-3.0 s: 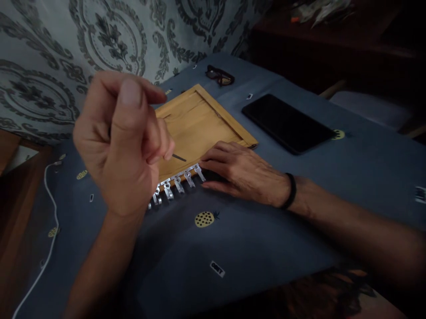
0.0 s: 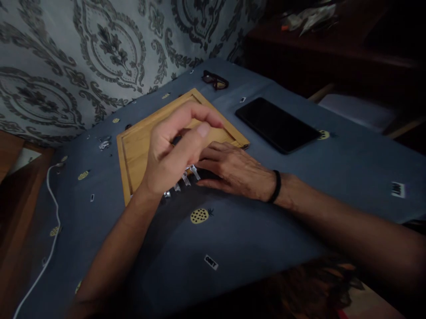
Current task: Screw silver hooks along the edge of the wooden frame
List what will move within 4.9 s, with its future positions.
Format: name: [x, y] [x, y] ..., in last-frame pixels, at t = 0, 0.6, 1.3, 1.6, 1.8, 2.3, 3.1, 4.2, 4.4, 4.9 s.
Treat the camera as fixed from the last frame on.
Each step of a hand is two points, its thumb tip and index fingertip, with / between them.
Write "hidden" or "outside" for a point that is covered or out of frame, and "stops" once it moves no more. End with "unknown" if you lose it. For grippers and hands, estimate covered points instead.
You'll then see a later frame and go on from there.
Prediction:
yellow-handled screwdriver: [177, 139] [179, 157] [179, 157] [182, 158] [182, 159] [167, 129] [184, 160] hidden hidden [156, 318]
left hand: [204, 111]/[210, 120] [169, 102]/[182, 109] [178, 95]/[186, 111] [188, 95]/[196, 114] [185, 97]/[197, 114] [197, 91]/[199, 111] [203, 98]/[200, 115] unknown
right hand: [195, 183]/[196, 170] [195, 184]/[195, 169] [195, 183]/[196, 170] [194, 184]/[195, 169] [195, 184]/[196, 170] [195, 183]/[196, 170] [195, 183]/[196, 169] [195, 189]/[192, 168] [196, 179]/[192, 161] [232, 186]/[226, 179]

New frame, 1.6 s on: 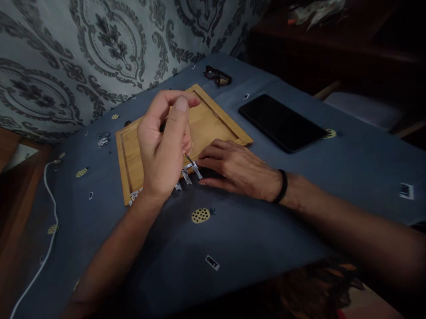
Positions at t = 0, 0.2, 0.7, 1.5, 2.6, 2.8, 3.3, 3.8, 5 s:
yellow-handled screwdriver: [186, 155] [187, 156] [170, 123] [189, 158] hidden hidden [158, 318] [163, 272] outside
left hand: [194, 87]/[202, 108] [189, 90]/[202, 108] [203, 82]/[204, 106] [211, 90]/[206, 109] unknown
right hand: [196, 183]/[197, 168] [196, 182]/[197, 168] [196, 182]/[198, 169] [197, 182]/[198, 167] [197, 188]/[193, 166] [198, 177]/[194, 159] [236, 185]/[229, 177] [268, 225]/[257, 212] [193, 147]/[191, 142]

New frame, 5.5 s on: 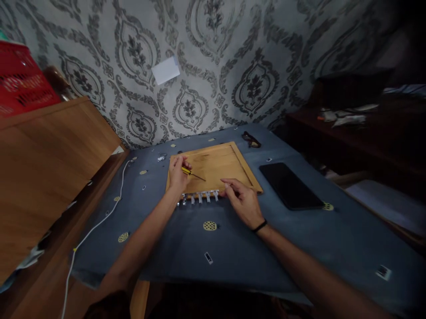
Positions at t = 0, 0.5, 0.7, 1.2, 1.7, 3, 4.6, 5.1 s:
yellow-handled screwdriver: [190, 172] [187, 183] stops
silver metal hook: [161, 159] [161, 159] [161, 159] [162, 161] [155, 173] [209, 214] [205, 216] [219, 210]
left hand: [183, 151]/[186, 154] [175, 167]/[174, 164] [166, 160]/[164, 157] [164, 162]/[162, 158] [156, 168]/[157, 174] [204, 217]/[206, 213] [206, 227]/[206, 222] [190, 204]/[193, 203]
right hand: [224, 184]/[218, 181] [226, 184]/[222, 180] [225, 183]/[223, 180] [227, 179]/[230, 180] [227, 180]/[228, 179] [211, 212]/[214, 215] unknown

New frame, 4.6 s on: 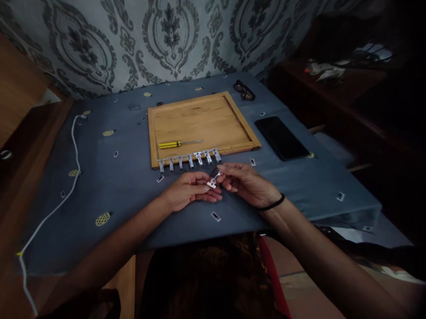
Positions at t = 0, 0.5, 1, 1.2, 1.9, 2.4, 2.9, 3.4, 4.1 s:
silver metal hook: [214, 179] [240, 170] [245, 167] [245, 166] [248, 161] [248, 161] [247, 161] [247, 161] hidden
left hand: [217, 190]/[214, 184] [201, 167]/[200, 166] [146, 117]/[144, 116] [143, 112]/[139, 110] [136, 109]/[132, 104] [136, 105]/[132, 100] [139, 110]/[135, 104] [138, 109]/[133, 102] [140, 114]/[136, 108]

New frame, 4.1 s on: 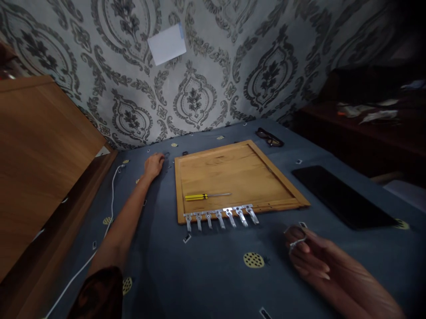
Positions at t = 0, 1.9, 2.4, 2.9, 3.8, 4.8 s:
silver metal hook: hidden [296, 238] [295, 239] [294, 243] [282, 251] [289, 249]
left hand: [167, 162]/[164, 157] [153, 168]/[150, 166] [164, 167]/[162, 162] [166, 175]/[163, 170] [250, 252]/[249, 239] [267, 234]/[266, 222]

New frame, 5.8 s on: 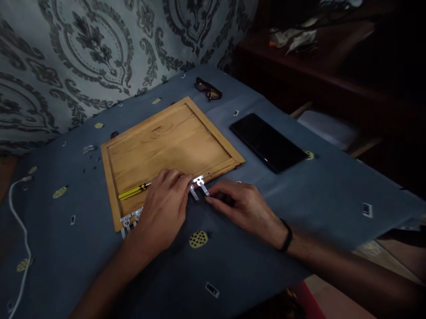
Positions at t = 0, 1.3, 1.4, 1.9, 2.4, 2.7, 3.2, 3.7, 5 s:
left hand: [188, 183]/[196, 179] [178, 187]/[198, 180] [177, 188]/[198, 181] [184, 189]/[196, 179] [185, 190]/[196, 178] [184, 189]/[196, 178] [181, 189]/[196, 179] [179, 190]/[196, 179] [187, 191]/[196, 182]
right hand: [205, 196]/[207, 200] [207, 196]/[207, 199] [207, 195]/[208, 199] [209, 194]/[208, 199] [214, 198]/[204, 191] [218, 202]/[203, 193] [223, 204]/[205, 197] [222, 203]/[205, 196] [216, 206]/[207, 207]

